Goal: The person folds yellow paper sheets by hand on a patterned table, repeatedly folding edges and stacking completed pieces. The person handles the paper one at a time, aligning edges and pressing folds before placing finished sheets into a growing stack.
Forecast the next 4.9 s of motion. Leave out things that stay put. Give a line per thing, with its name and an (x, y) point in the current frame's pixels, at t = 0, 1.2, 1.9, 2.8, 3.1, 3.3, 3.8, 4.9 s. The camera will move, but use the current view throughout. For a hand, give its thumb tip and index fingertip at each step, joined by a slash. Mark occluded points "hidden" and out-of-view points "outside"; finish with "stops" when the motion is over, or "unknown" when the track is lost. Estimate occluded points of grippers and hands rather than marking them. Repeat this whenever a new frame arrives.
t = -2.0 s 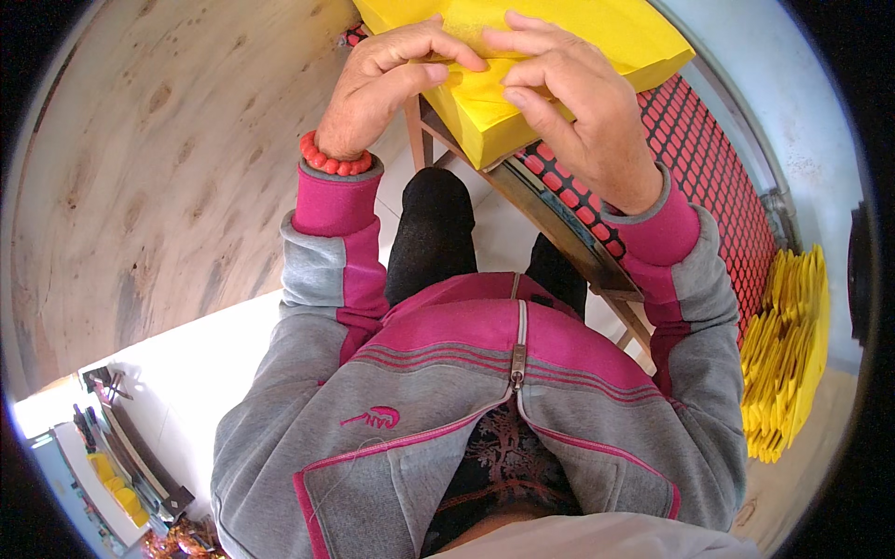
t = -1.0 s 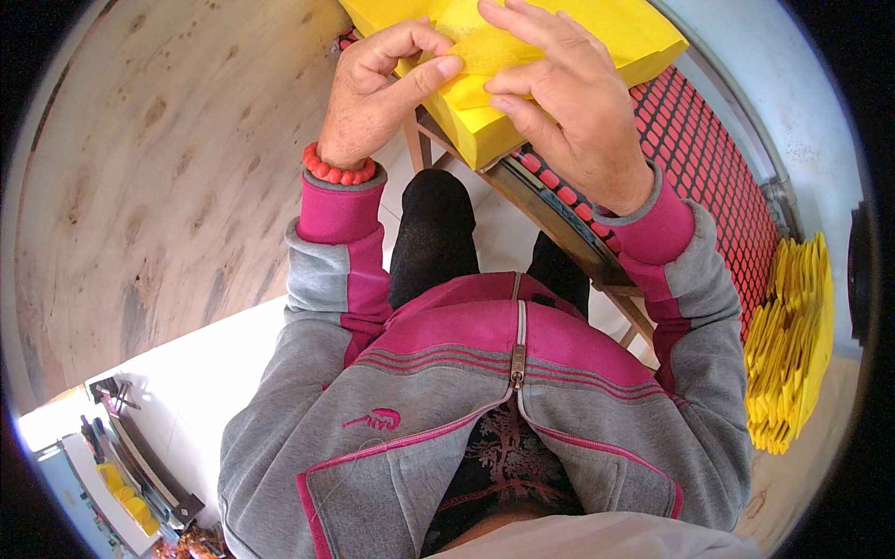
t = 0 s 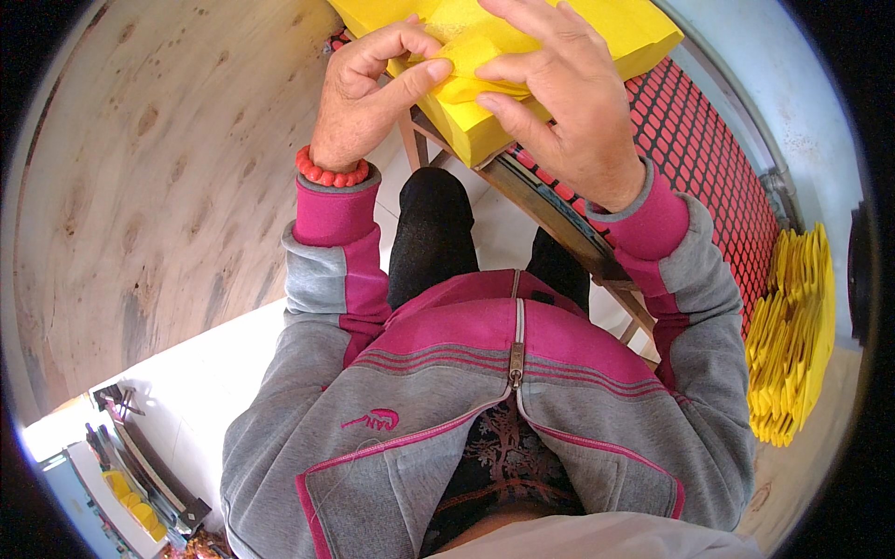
bunch of thin yellow paper sheets: (473, 36) (464, 40) (461, 47) (461, 48) (462, 48) (463, 48) (481, 44) (509, 29)
left hand: (438, 70)/(436, 65) (448, 87)/(438, 69) (454, 94)/(442, 69) (456, 95)/(444, 70) (455, 96)/(445, 69) (455, 95)/(445, 70) (424, 69)/(427, 51) (426, 49)/(438, 50)
right hand: (496, 94)/(509, 76) (490, 87)/(507, 76) (483, 90)/(508, 83) (485, 92)/(512, 85) (484, 90)/(509, 84) (487, 91)/(512, 84) (501, 81)/(526, 60) (573, 201)/(586, 188)

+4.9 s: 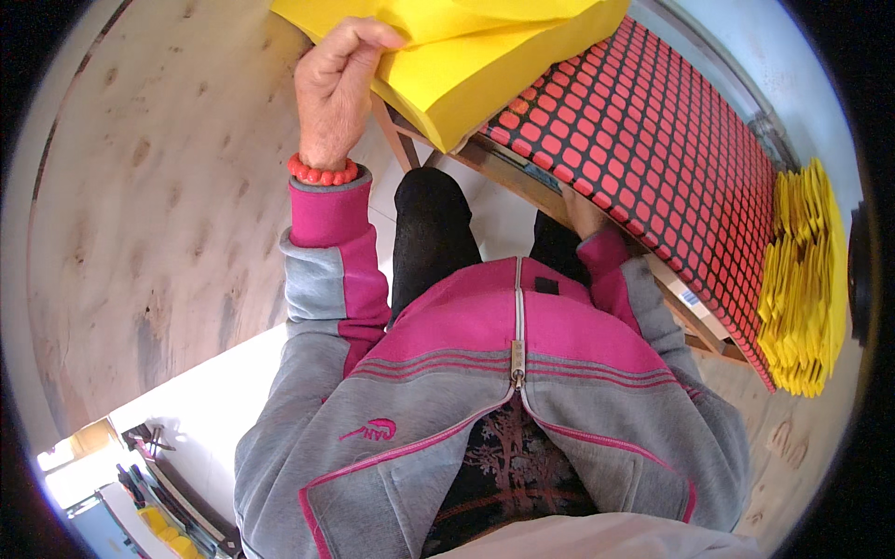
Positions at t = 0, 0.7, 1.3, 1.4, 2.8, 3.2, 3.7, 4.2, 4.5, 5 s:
bunch of thin yellow paper sheets: (454, 14) (447, 1) (445, 8) (444, 9) (420, 34) (418, 40) stops
left hand: (382, 47)/(393, 46) (384, 44)/(418, 35) (378, 51)/(416, 45) (378, 51)/(416, 45) (388, 58)/(387, 54) (370, 65)/(381, 57) (365, 77)/(386, 59) (353, 72)/(381, 55) (381, 61)/(386, 55) (387, 72)/(391, 64)
right hand: (564, 176)/(575, 161) (460, 96)/(447, 76) (452, 103)/(431, 90) (450, 101)/(432, 89) (436, 78)/(443, 59) (439, 72)/(447, 61) stops

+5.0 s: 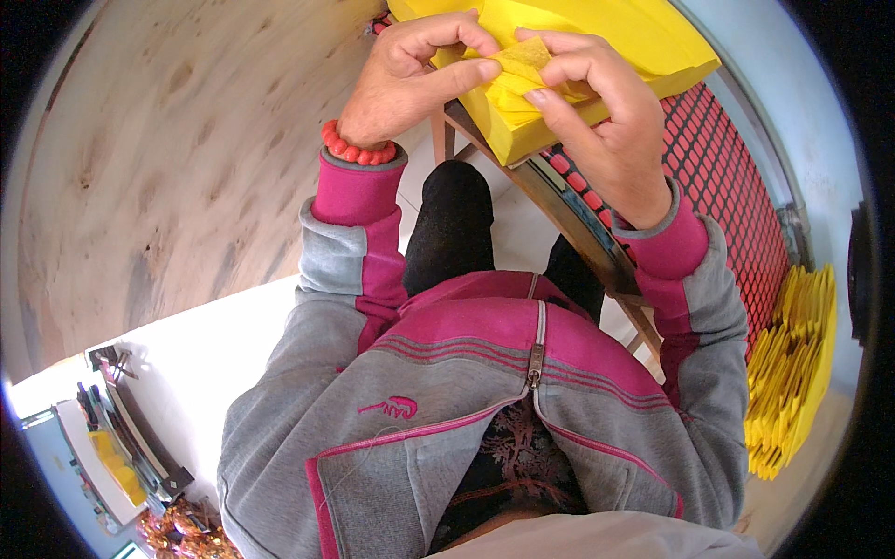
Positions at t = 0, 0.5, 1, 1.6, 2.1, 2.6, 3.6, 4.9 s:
bunch of thin yellow paper sheets: (520, 53) (519, 48) (521, 49) (521, 42) (515, 47) (547, 76) (553, 51) (523, 38)
left hand: (472, 69)/(479, 61) (487, 68)/(493, 62) (472, 60)/(480, 54) (467, 58)/(476, 52) (480, 71)/(485, 56) (491, 59)/(486, 42) (464, 50)/(480, 50) (481, 74)/(490, 63)
right hand: (539, 91)/(548, 79) (538, 88)/(543, 67) (539, 87)/(543, 60) (537, 83)/(546, 60) (551, 71)/(550, 61) (539, 263)/(549, 248) (584, 216)/(599, 206) (542, 101)/(551, 91)

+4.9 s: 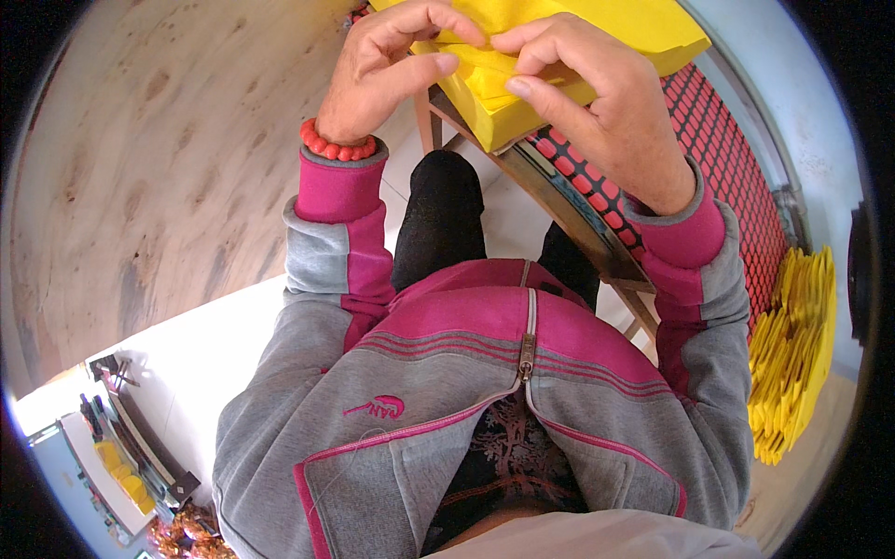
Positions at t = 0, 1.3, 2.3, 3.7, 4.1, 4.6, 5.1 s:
bunch of thin yellow paper sheets: (501, 20) (498, 26) (498, 26) (502, 28) (503, 26) (485, 86) (489, 75)
right hand: (523, 83)/(532, 72) (525, 86)/(540, 65) (521, 81)/(537, 68) (525, 100)/(533, 74) (528, 87)/(539, 70) (501, 287)/(507, 269) (572, 187)/(585, 173)

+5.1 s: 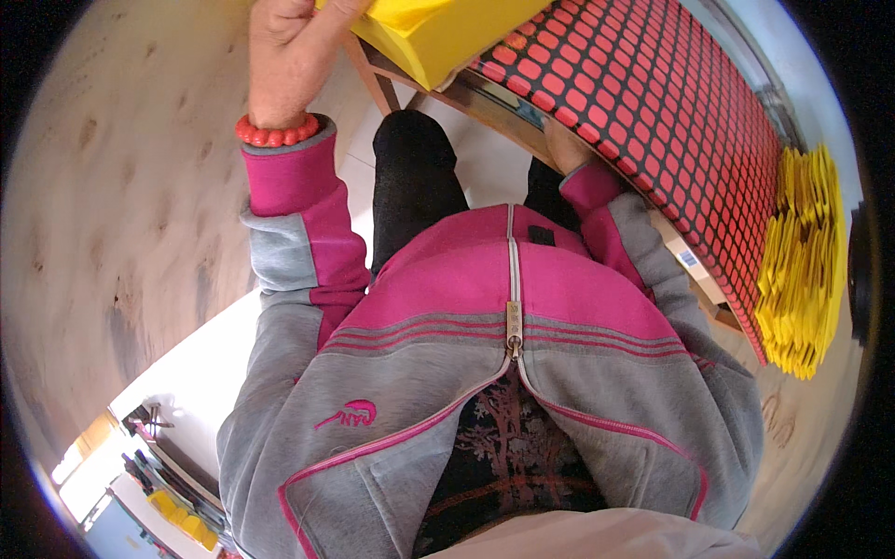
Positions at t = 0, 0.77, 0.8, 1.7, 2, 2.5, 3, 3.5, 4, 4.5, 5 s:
bunch of thin yellow paper sheets: (403, 7) outside outside outside outside outside outside outside outside (399, 17) outside
left hand: outside outside outside (367, 0)/outside (370, 6)/outside (363, 5)/outside (368, 5)/outside outside outside outside outside
right hand: (542, 116)/(552, 98) (487, 121)/(490, 101) (482, 90)/(482, 67) (444, 4)/outside outside outside (442, 0)/outside (437, 4)/outside (431, 2)/outside (522, 131)/(526, 117) (548, 123)/(558, 98)

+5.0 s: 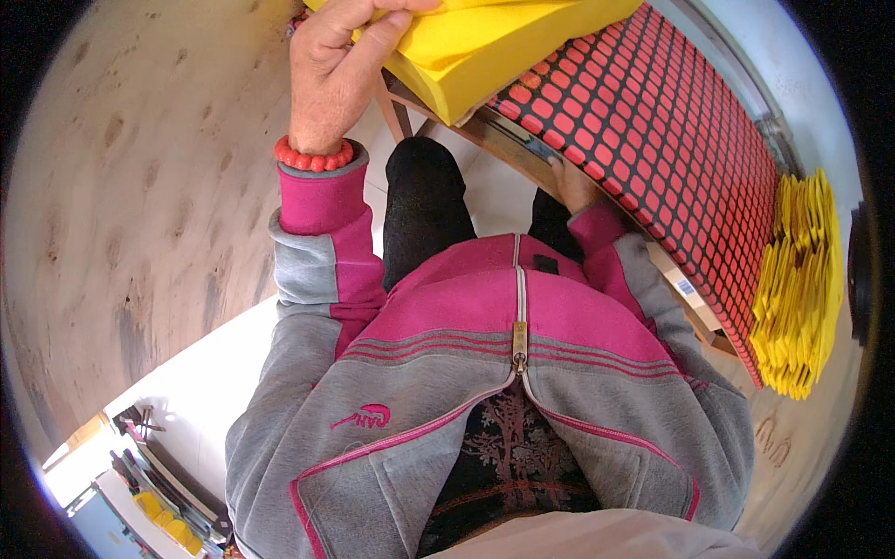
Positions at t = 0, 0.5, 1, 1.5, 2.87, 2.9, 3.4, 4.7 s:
bunch of thin yellow paper sheets: (468, 6) outside outside outside outside stops
left hand: (394, 26)/(416, 15) (387, 19)/(419, 8) (383, 21)/(412, 11) (396, 46)/(404, 32) (398, 37)/(398, 24) (396, 33)/(395, 22) (382, 27)/(384, 14) (392, 42)/(397, 28)
right hand: (555, 156)/(566, 132) (494, 94)/(488, 66) (465, 51)/(459, 26) (466, 46)/(471, 27) (469, 47)/(481, 20) (470, 47)/(483, 18) (468, 50)/(477, 34) (465, 49)/(478, 29)

